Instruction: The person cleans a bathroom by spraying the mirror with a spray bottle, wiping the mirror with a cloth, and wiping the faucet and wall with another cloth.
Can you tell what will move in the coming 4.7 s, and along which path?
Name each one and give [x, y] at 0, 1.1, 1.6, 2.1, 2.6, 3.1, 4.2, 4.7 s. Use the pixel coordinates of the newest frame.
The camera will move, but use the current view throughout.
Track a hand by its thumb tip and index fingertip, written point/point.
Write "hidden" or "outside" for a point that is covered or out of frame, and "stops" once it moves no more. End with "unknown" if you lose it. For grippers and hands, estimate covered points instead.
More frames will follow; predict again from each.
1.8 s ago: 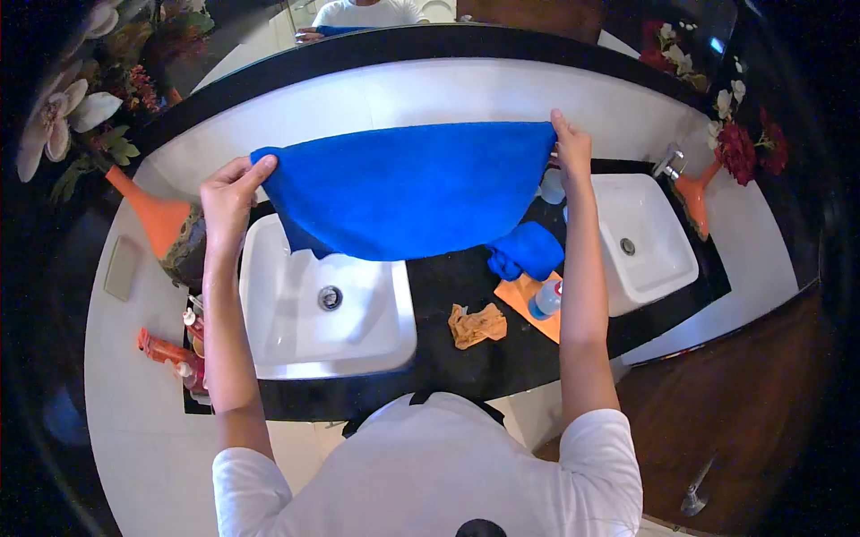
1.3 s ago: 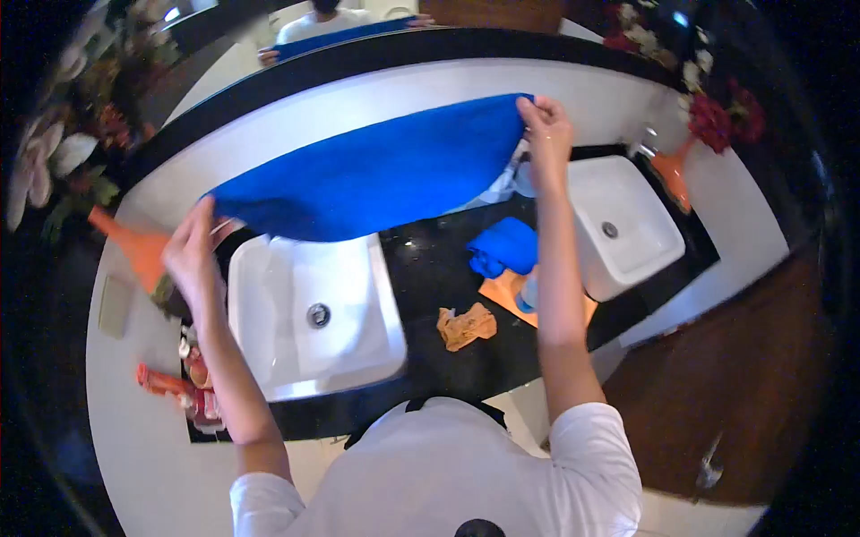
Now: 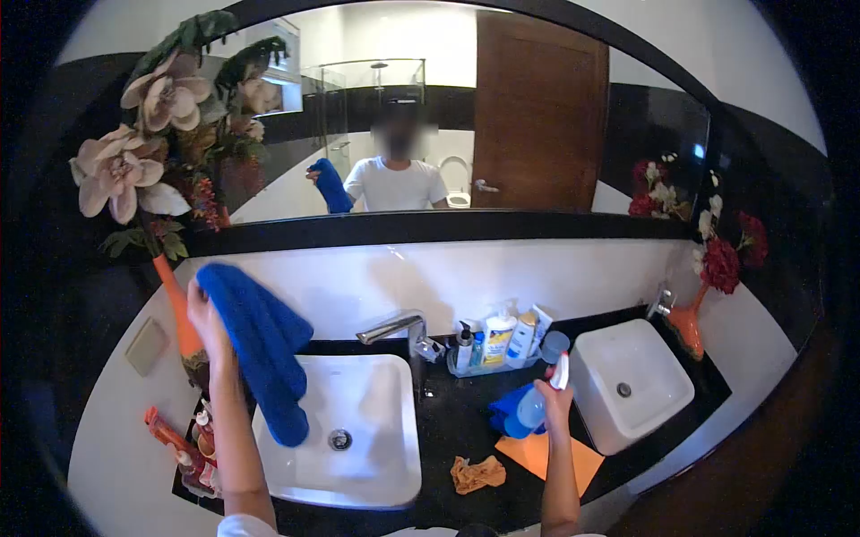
large blue microfiber towel: [262, 342] [300, 244] [295, 267] [292, 279] [297, 288] [301, 293] [269, 318] [289, 326]
spray bottle of blue cleaner: [535, 403] [316, 183] [340, 219] [543, 203] [565, 214] [595, 248] [593, 294] [639, 327]
left hand: [216, 280]/[217, 274] [288, 190]/[290, 195] [281, 217]/[278, 210] [285, 226]/[280, 220] [288, 228]/[286, 228] [293, 233]/[288, 231] [254, 271]/[260, 269] [269, 275]/[274, 270]
right hand: [537, 381]/[549, 369] [310, 161]/[319, 143] [326, 199]/[333, 174] [547, 173]/[558, 167] [568, 182]/[579, 174] [595, 215]/[606, 205] [602, 265]/[613, 257] [653, 308]/[665, 295]

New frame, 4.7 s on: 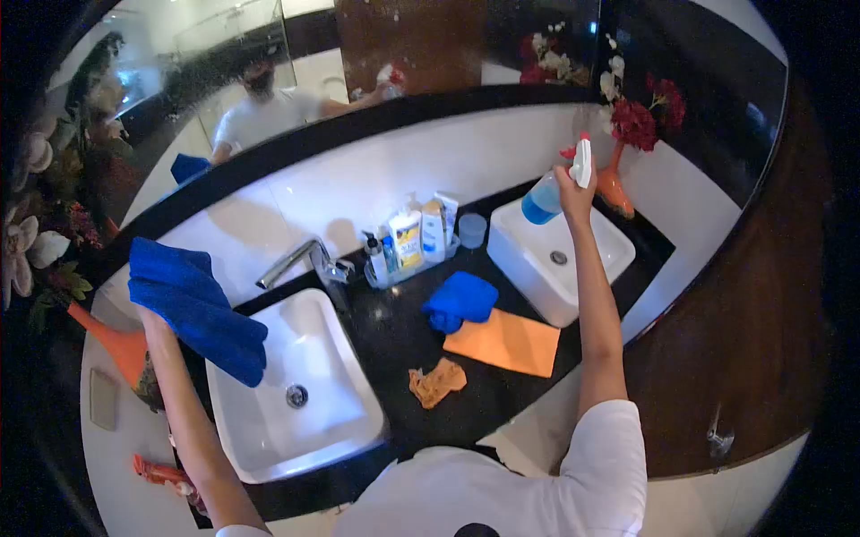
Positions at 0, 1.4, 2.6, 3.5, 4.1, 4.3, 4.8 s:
large blue microfiber towel: [195, 306] [251, 291] [149, 28] [156, 8] [158, 28] [144, 41] [81, 133]
spray bottle of blue cleaner: [551, 191] [488, 321] hidden hidden hidden hidden hidden
left hand: [158, 265]/[161, 258] [202, 278]/[190, 266] [124, 60]/[98, 65] [130, 48]/[111, 42] [127, 80]/[116, 70] [128, 88]/[116, 76] [94, 154]/[82, 158]
right hand: [560, 167]/[571, 151] [311, 343]/[313, 322] outside outside outside outside unknown

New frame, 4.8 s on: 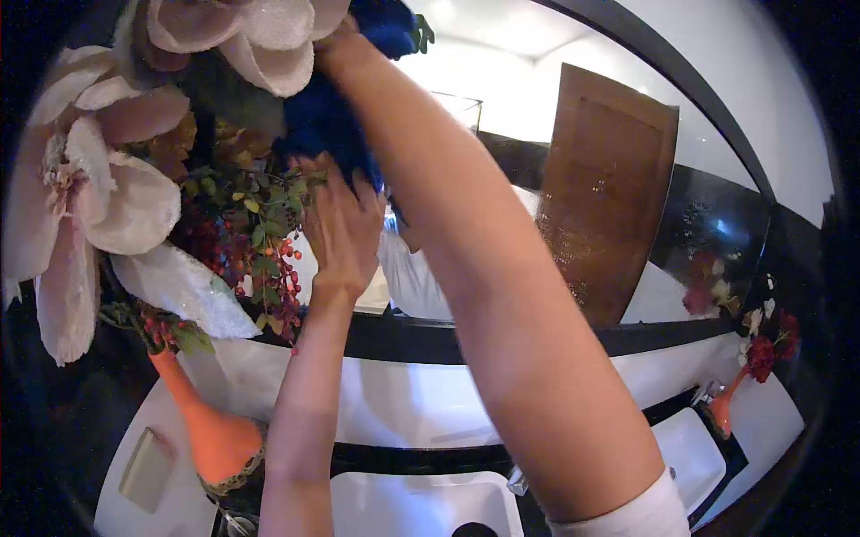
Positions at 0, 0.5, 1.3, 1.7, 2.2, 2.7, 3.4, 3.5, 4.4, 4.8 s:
large blue microfiber towel: [333, 114] [369, 142] [308, 221] [238, 125] [370, 138] [312, 262] [607, 141] [506, 140] [610, 233] [386, 289]
left hand: [357, 176]/[322, 156] [212, 115]/[216, 105] [95, 75]/[115, 43] [144, 85]/[155, 53] [129, 86]/[138, 52] [132, 83]/[134, 50] [162, 96]/[160, 69] [185, 89]/[184, 65] [319, 271]/[302, 222] [261, 274]/[228, 249]
right hand: [278, 30]/[287, 4] [410, 36]/[410, 6] [240, 160]/[224, 126] [240, 83]/[236, 50] [366, 37]/[362, 3] [257, 188]/[231, 170] [599, 76]/[613, 66] [476, 42]/[476, 18] [622, 194]/[647, 184] [357, 304]/[338, 274]

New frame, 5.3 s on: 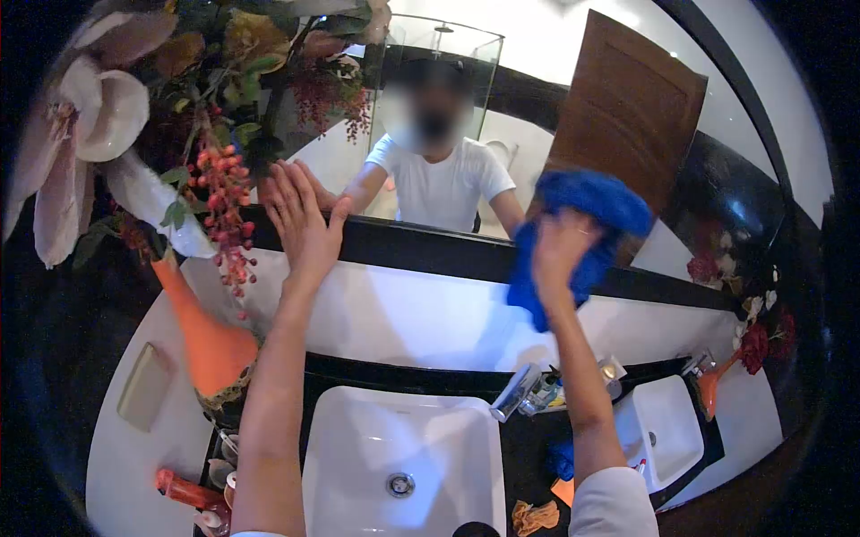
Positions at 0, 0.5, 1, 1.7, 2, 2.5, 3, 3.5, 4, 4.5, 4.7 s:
large blue microfiber towel: [575, 235] [385, 105] [305, 210] [491, 257] [359, 223] [461, 402] [628, 512] [576, 520] [558, 531] [558, 531] hidden
crumpled orange cloth: [535, 517] [535, 517] [535, 517] [535, 517] [535, 517] [535, 517] [544, 521] [560, 495] [621, 409] [566, 246] [403, 208]
left hand: [346, 199]/[290, 164] [338, 206]/[282, 172] [278, 239]/[240, 217] [306, 277]/[270, 236] [305, 281]/[270, 240] [417, 439]/[427, 416] outside/[541, 530] [571, 511]/[565, 499] [491, 536]/[498, 526] outside/[355, 534] outside/[354, 534]
right hand: [542, 221]/[558, 209] outside [242, 175]/[234, 154] [462, 269]/[460, 251] [315, 239]/[323, 221] [505, 403]/[504, 381] [663, 501]/[667, 491] [582, 510]/[577, 502] [644, 399]/[635, 391] [547, 267]/[559, 248] [377, 229]/[376, 210]

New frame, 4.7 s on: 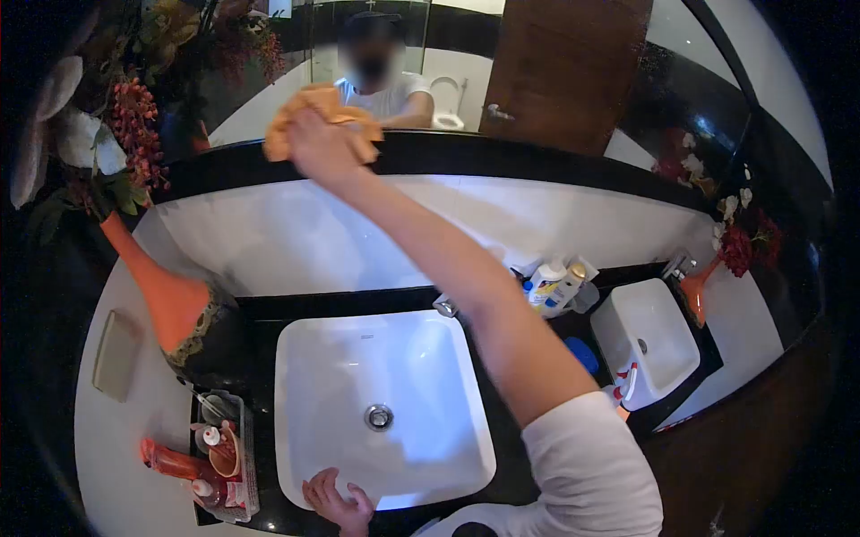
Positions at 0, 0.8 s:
crumpled orange cloth: [322, 125] [230, 180]
right hand: [296, 144]/[293, 128] [235, 206]/[226, 202]

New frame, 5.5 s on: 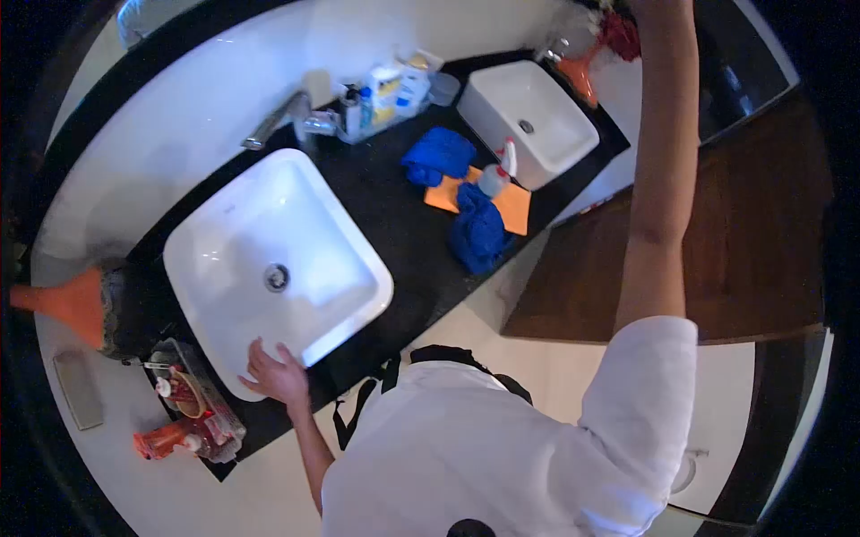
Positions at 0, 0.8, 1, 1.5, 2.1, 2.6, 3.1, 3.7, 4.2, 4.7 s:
crumpled orange cloth: hidden [423, 270] [420, 302] [419, 289] [393, 251] [369, 221] [326, 371] [367, 350] [233, 396] [454, 255]

